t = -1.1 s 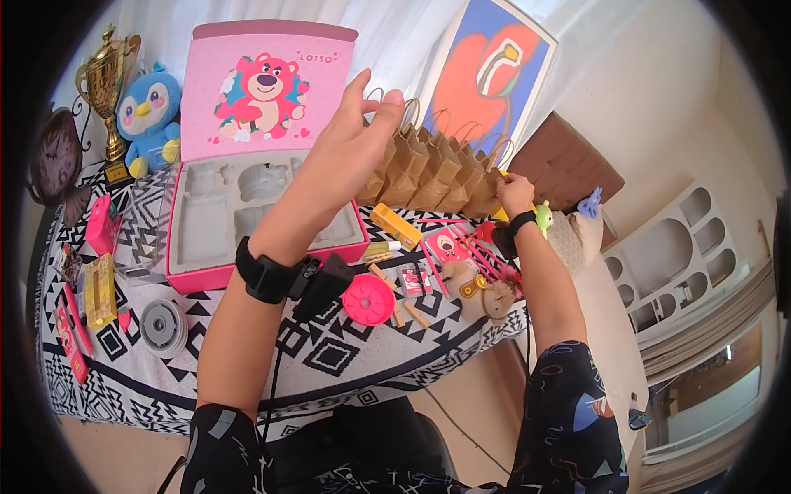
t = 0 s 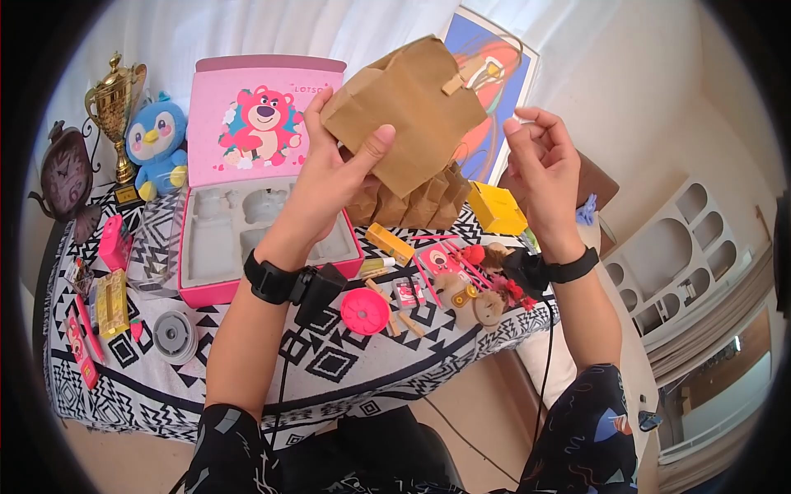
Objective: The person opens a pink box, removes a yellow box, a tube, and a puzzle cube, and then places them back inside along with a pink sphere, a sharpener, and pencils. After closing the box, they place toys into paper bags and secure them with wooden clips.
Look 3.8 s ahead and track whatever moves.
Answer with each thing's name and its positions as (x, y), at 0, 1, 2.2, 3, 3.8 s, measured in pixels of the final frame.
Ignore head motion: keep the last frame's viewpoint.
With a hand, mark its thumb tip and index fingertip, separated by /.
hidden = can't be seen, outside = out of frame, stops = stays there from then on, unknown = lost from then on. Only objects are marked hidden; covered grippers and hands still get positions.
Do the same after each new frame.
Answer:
brown paper bag: (405, 114) (321, 87) (377, 127) (399, 151) (339, 122)
wooden clip: (459, 80) hidden hidden hidden (450, 242)
small white, brown and red plush toy: hidden hidden hidden (486, 147) (556, 258)
left hand: (393, 124)/(332, 95) (281, 88)/(301, 101) (308, 92)/(342, 102) (348, 113)/(353, 120) (287, 101)/(297, 104)
right hand: (510, 123)/(510, 110) (487, 198)/(493, 206) (426, 137)/(421, 104) (459, 155)/(479, 125) (557, 258)/(563, 244)

